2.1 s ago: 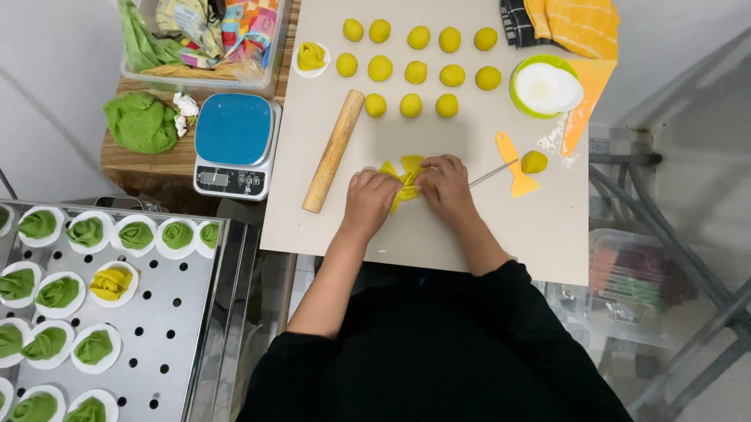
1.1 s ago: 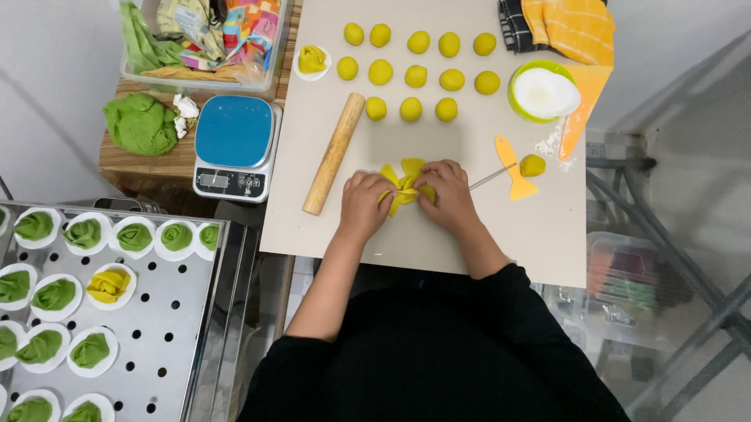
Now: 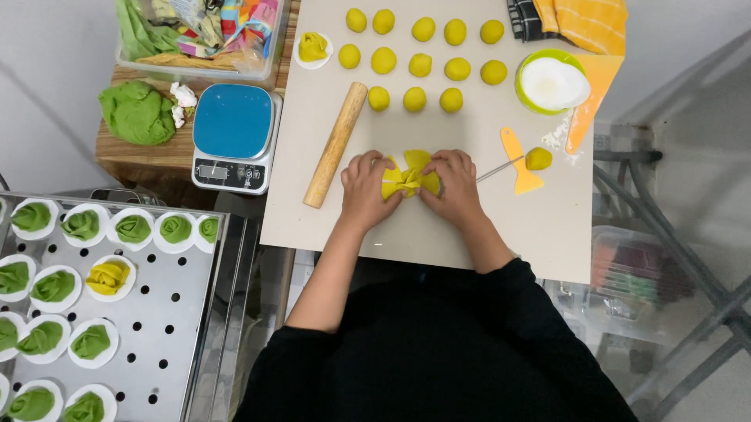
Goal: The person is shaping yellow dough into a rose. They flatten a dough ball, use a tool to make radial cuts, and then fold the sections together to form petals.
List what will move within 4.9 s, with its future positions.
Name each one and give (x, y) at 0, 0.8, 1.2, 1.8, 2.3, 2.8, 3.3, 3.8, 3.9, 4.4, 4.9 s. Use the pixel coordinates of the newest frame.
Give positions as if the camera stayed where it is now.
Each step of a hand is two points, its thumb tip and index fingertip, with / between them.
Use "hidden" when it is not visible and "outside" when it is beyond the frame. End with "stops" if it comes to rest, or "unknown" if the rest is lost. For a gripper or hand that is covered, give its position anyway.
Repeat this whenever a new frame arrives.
left hand: (400, 195)/(392, 169) (397, 187)/(390, 167) (393, 184)/(387, 166) (395, 182)/(383, 160) (397, 179)/(384, 161) (389, 174)/(382, 162) (396, 153)/(400, 144) (412, 157)/(415, 151) (412, 159)/(415, 150) (410, 158)/(415, 155) (404, 154)/(410, 142)
right hand: (423, 190)/(427, 175) (424, 185)/(428, 173) (424, 181)/(429, 171) (424, 179)/(430, 168) (424, 175)/(431, 168) (430, 169)/(435, 169) (434, 166)/(436, 155) (430, 162)/(433, 158) (430, 162)/(432, 159) (426, 164)/(428, 163) (453, 162)/(450, 157)

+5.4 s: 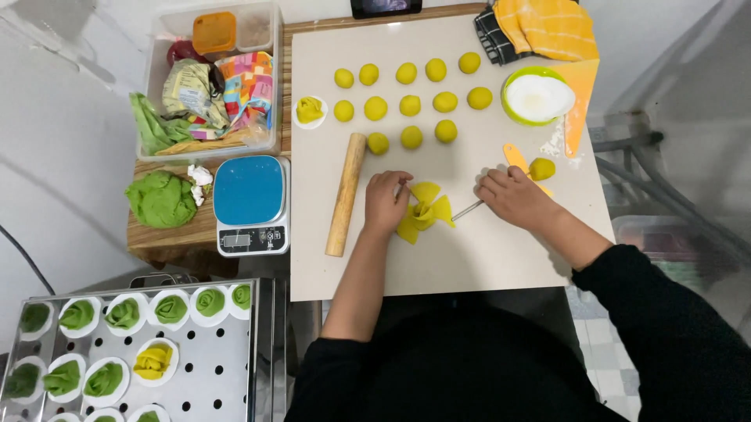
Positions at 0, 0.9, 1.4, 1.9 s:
thin metal rod tool: (486, 199) (446, 193) (441, 194) (439, 189)
right hand: (489, 196)/(489, 193) (449, 191)/(450, 190) (441, 193)/(446, 192) (432, 184)/(443, 188)

